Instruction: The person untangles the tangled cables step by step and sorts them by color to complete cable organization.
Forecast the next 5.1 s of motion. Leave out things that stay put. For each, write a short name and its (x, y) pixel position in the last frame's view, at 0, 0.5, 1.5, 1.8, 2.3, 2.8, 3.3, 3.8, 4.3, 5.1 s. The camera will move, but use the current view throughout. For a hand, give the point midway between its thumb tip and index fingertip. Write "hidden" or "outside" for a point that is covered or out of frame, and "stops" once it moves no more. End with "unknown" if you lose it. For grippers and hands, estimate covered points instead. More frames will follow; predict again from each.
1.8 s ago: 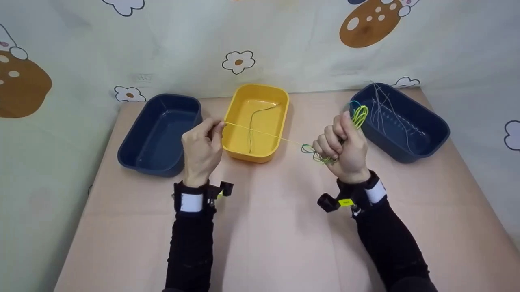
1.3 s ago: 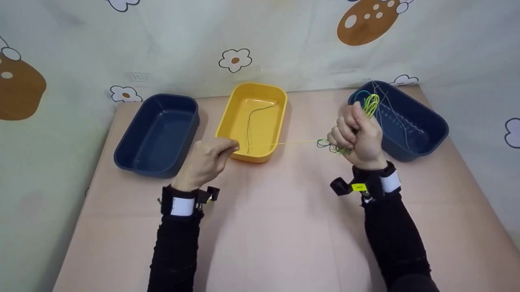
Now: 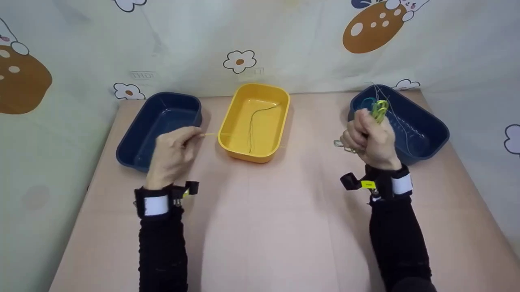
bundle of yellow and green cables: (370, 122) (397, 116) (379, 118) (378, 118) (378, 119) (375, 119) (372, 121) (367, 124) (350, 132) (337, 140)
yellow cable: hidden (221, 102) (163, 116) (168, 120) (183, 130) (175, 133) stops
right hand: (368, 124) (394, 109) (377, 111) (375, 112) (373, 113) (371, 113) (367, 115) (363, 119) (343, 128) (326, 140)

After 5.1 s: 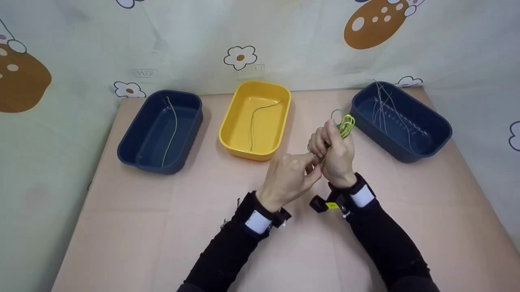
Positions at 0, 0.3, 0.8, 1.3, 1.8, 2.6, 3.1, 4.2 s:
bundle of yellow and green cables: (339, 135) (336, 133) (342, 127) (341, 132) (329, 136) (307, 146) (306, 145) (310, 138)
green cable: hidden (318, 159) (311, 146) (308, 146) (303, 150) (283, 145) (277, 141) (262, 131)
left hand: (313, 171) (307, 171) (286, 167) (290, 160) (287, 157) (263, 146) (251, 142) (213, 128)
right hand: (327, 134) (323, 135) (329, 128) (327, 135) (312, 143) (301, 156) (298, 151) (304, 147)

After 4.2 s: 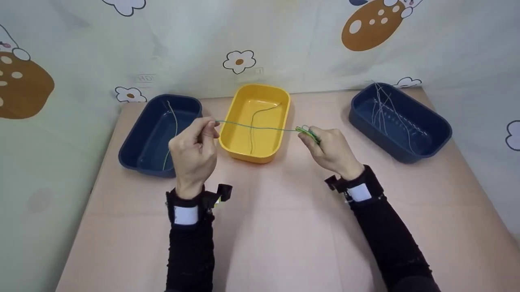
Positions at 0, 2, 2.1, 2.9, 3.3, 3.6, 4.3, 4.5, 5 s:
bundle of yellow and green cables: (310, 135) hidden (357, 110) (360, 107) (361, 102) (360, 101) (354, 103) (353, 103) (357, 100)
green cable: (260, 127) (277, 127) (268, 108) (252, 83) (246, 99) (247, 106) (251, 108) stops
left hand: (211, 124) (214, 140) (204, 136) (206, 125) (214, 124) (220, 131) (231, 145) stops

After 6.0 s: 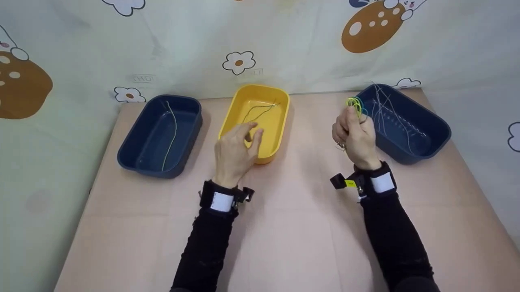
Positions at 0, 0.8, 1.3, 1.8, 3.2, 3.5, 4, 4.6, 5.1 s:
bundle of yellow and green cables: (355, 110) (337, 127) (336, 125) (344, 120) (356, 115) (354, 116) (352, 115) (318, 132) (316, 138)
yellow cable: hidden hidden (319, 162) (320, 156) (321, 150) (316, 147) (308, 135) (278, 135) (272, 137)
left hand: (256, 131) (311, 171) (308, 173) (302, 174) (299, 166) (288, 162) (270, 151) (239, 136) (231, 136)
right hand: (348, 123) (332, 133) (328, 131) (333, 131) (346, 125) (343, 126) (335, 124) (311, 141) (312, 149)

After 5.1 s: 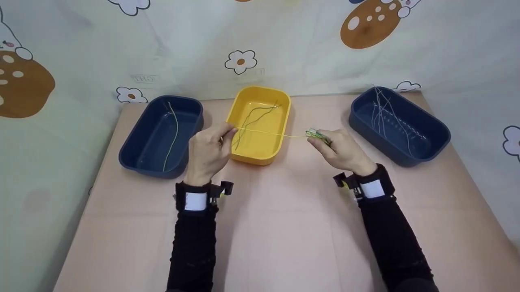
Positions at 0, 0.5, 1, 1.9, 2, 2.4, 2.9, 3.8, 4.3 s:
bundle of yellow and green cables: (318, 136) (327, 135) (340, 130) (348, 122) (352, 120) (359, 113) stops
yellow cable: (274, 134) (276, 133) (281, 130) (281, 125) (284, 125) (290, 126) (286, 124) (268, 110) (219, 101)
left hand: (232, 133) (230, 133) (225, 134) (220, 129) (222, 132) (226, 139) (225, 136) (222, 135) (177, 140)
right hand: (314, 147) (321, 145) (335, 141) (344, 131) (345, 130) (352, 127) (357, 123) (354, 129) (356, 127)

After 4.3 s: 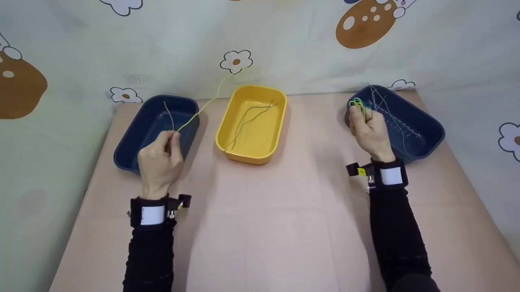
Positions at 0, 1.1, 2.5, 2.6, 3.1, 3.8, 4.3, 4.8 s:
bundle of yellow and green cables: (357, 108) (360, 106) (355, 103) (355, 103) (354, 103) (352, 104) (343, 116) (340, 119)
yellow cable: (215, 97) (164, 117) (170, 121) stops
left hand: (173, 138) (132, 157) (154, 166) (155, 167) (158, 123) (270, 130) (310, 150) (315, 160)
right hand: (352, 122) (353, 120) (348, 117) (348, 117) (346, 118) (342, 116) (341, 118) (338, 120)

